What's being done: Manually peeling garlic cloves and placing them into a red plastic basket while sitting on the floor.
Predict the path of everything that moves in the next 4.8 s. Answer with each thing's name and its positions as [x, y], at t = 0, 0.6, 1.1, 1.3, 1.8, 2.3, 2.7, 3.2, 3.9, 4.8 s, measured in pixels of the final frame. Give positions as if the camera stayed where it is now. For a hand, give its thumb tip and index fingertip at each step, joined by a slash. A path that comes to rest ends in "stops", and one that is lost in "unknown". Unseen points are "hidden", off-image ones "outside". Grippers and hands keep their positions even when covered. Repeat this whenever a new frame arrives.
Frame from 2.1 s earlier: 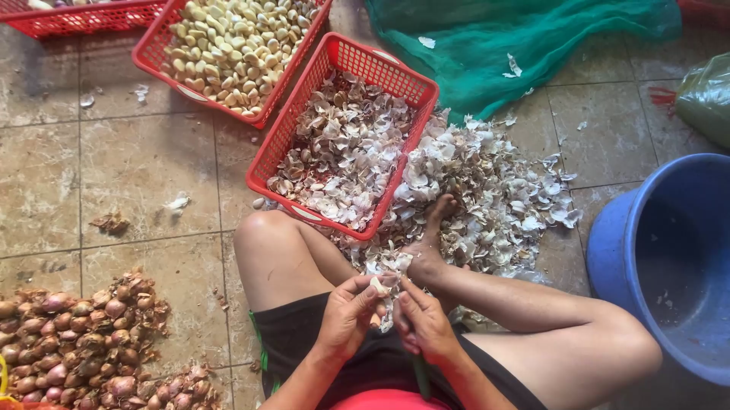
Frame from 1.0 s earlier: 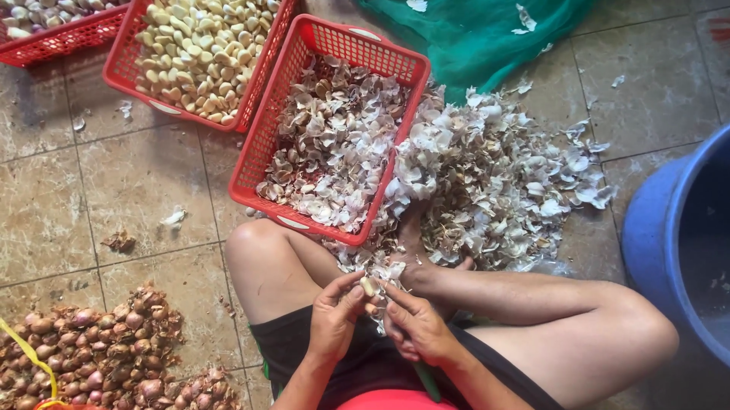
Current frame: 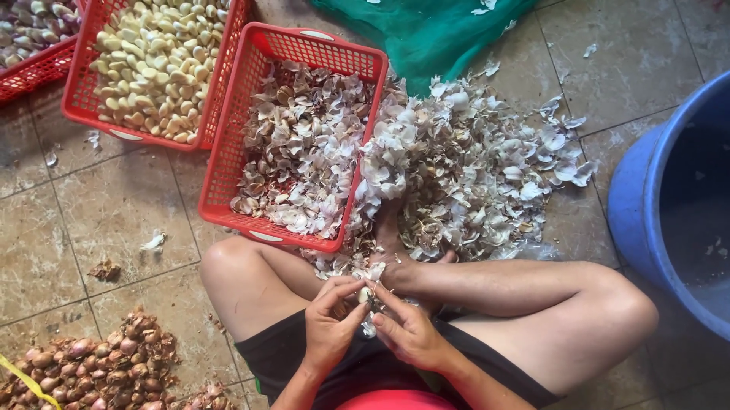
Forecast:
small green-handled knife: [411, 345] [409, 332] [400, 341] [401, 344] [401, 343] [409, 339] [405, 323] [405, 335] [407, 343] [396, 340]
garlic clove: [364, 294] [344, 275] [361, 286] [361, 290] [357, 277] [354, 270] hidden hidden hidden hidden
garlic clove: hidden hidden hidden hidden hidden hidden hidden [358, 268] [365, 273] [367, 284]
left hand: [366, 309]/[367, 285] [344, 286]/[343, 271] [358, 296]/[362, 283] [358, 297]/[362, 286] [351, 285]/[354, 269] [347, 281]/[349, 263] [209, 163]/[221, 151] [358, 276]/[359, 254] [358, 276]/[361, 262] [358, 291]/[356, 282]
right hand: [378, 319]/[366, 287] [407, 285]/[400, 258] [371, 312]/[362, 276] [379, 301]/[366, 272] [379, 302]/[369, 273] [387, 293]/[386, 259] [389, 288]/[386, 263] [391, 292]/[383, 261] [388, 307]/[380, 265] [378, 304]/[366, 276]

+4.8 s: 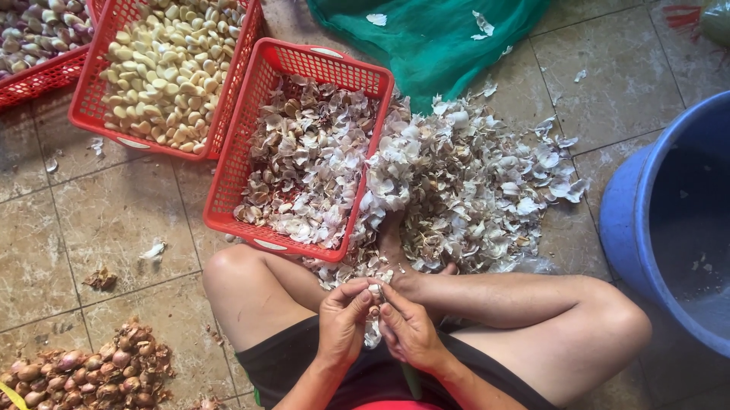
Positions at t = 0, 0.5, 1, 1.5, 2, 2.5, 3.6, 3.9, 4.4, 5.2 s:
small green-handled knife: [403, 347] [404, 345] [418, 342] [405, 350] [413, 348] [406, 353] [407, 354] [408, 356] [404, 357] [416, 344]
garlic clove: [374, 290] [379, 286] [362, 282] [372, 294] [363, 289] [366, 290] [366, 294] [366, 295] [367, 296] [357, 284]
left hand: [366, 298]/[364, 288] [384, 305]/[377, 277] [357, 287]/[362, 268] [372, 306]/[371, 291] [364, 301]/[364, 279] [366, 304]/[365, 288] [365, 305]/[363, 297] [364, 306]/[364, 299] [367, 310]/[365, 304] [362, 293]/[363, 272]
right hand: [386, 310]/[373, 283] [394, 296]/[378, 272] [415, 290]/[397, 266] [383, 317]/[371, 277] [401, 297]/[387, 269] [385, 316]/[370, 279] [381, 318]/[365, 285] [384, 316]/[365, 290] [387, 307]/[365, 290] [406, 292]/[392, 265]

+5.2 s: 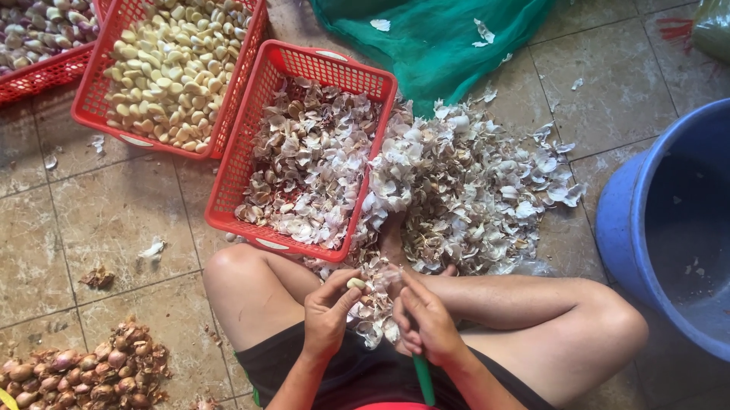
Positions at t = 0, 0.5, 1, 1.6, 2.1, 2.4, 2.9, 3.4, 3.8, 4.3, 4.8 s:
small green-handled knife: [415, 344] [405, 352] [404, 353] [405, 349] stops
left hand: [360, 293]/[361, 273] [361, 299]/[363, 283] [363, 301]/[362, 285] [353, 296]/[349, 276] [358, 299]/[357, 278] [358, 301]/[358, 278] [362, 296]/[357, 274] [356, 298]/[349, 276] [357, 301]/[351, 284] stops
right hand: [405, 291]/[391, 265] [381, 315]/[364, 279] [385, 309]/[364, 283] [382, 313]/[369, 273] [381, 315]/[365, 278] [379, 312]/[366, 279] [380, 313]/[365, 282] [384, 318]/[369, 280] [377, 323]/[363, 281] stops

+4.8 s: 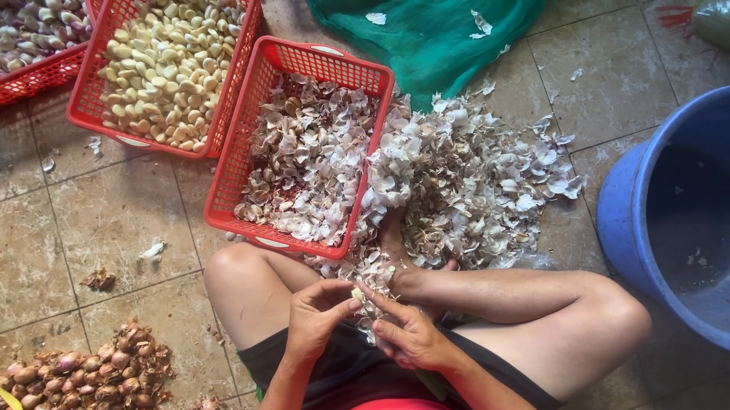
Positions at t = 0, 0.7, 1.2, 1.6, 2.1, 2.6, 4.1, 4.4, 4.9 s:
left hand: [355, 306]/[352, 286] [338, 289]/[345, 275] [370, 300]/[369, 284] [363, 297]/[367, 281] [362, 299]/[366, 283] [359, 295]/[355, 277] [339, 284]/[362, 265] [364, 295]/[362, 270] [363, 298]/[355, 295]
right hand: [375, 325]/[360, 286] [390, 309]/[372, 281] [389, 308]/[370, 278] [377, 317]/[366, 287] [381, 312]/[366, 287] [385, 307]/[373, 275] [372, 315]/[362, 282] [384, 305]/[368, 278] [378, 313]/[367, 275]

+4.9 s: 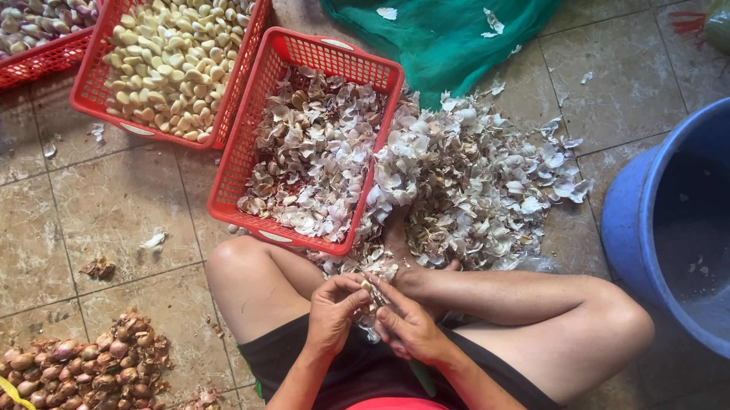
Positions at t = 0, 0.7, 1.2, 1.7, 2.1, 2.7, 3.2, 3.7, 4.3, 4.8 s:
small green-handled knife: [406, 347] [409, 352] [411, 334] [418, 325] [419, 317] [411, 321] [430, 347] [430, 336] [427, 349] [431, 342]
garlic clove: [367, 289] [364, 292] [348, 276] hidden hidden hidden hidden hidden hidden hidden
garlic clove: hidden hidden hidden hidden hidden [348, 227] [399, 288] [398, 290] [392, 297] [379, 286]
left hand: [364, 296]/[357, 293] [366, 302]/[359, 289] [342, 282]/[340, 264] [209, 144]/[170, 130] [342, 146]/[339, 133] [354, 236]/[350, 220] [402, 300]/[399, 286] [400, 305]/[394, 290] [393, 309]/[394, 291] [383, 299]/[384, 273]
right hand: [380, 312]/[369, 274] [381, 314]/[365, 281] [401, 284]/[393, 257] [416, 278]/[409, 259] [415, 277]/[408, 258] [403, 282]/[389, 257] [413, 310]/[392, 275] [429, 282]/[411, 265] [404, 323]/[388, 282] [421, 300]/[414, 262]

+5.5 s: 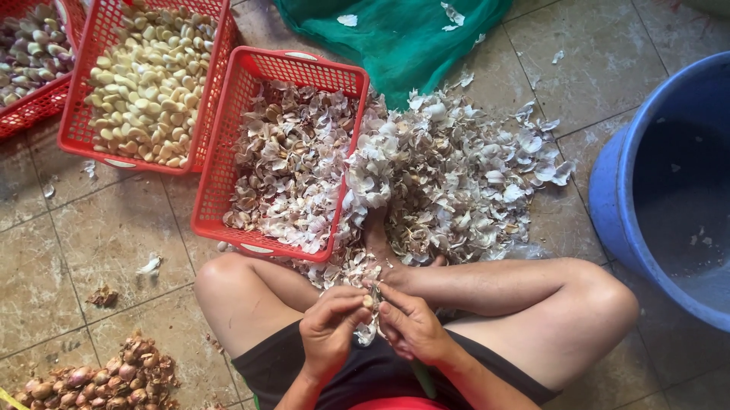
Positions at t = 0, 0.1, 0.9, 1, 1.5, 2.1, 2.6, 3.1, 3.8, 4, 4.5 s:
small green-handled knife: [406, 347] [407, 347] [406, 344] [405, 344] [403, 347] [412, 329] [414, 320] [415, 314] [398, 327] [409, 337] [411, 343]
garlic clove: [367, 301] [360, 294] [358, 299] [358, 300] [364, 294] [350, 285] hidden hidden hidden hidden hidden
garlic clove: hidden hidden hidden hidden hidden hidden hidden hidden [341, 247] [367, 275] [371, 291]
left hand: [367, 314]/[365, 302] [359, 302]/[359, 291] [355, 304]/[353, 289] [354, 304]/[352, 290] [368, 312]/[363, 289] [345, 290]/[350, 275] [195, 154]/[186, 132] [287, 148]/[290, 145] [334, 254]/[335, 236] [370, 287]/[366, 264] [375, 302]/[370, 285]
right hand: [382, 306]/[364, 279] [385, 304]/[366, 279] [377, 326]/[360, 287] [377, 326]/[360, 290] [379, 307]/[365, 280] [402, 287]/[395, 256] [405, 282]/[413, 253] [406, 280]/[410, 259] [381, 295]/[373, 260] [384, 309]/[374, 267] [384, 315]/[372, 279]

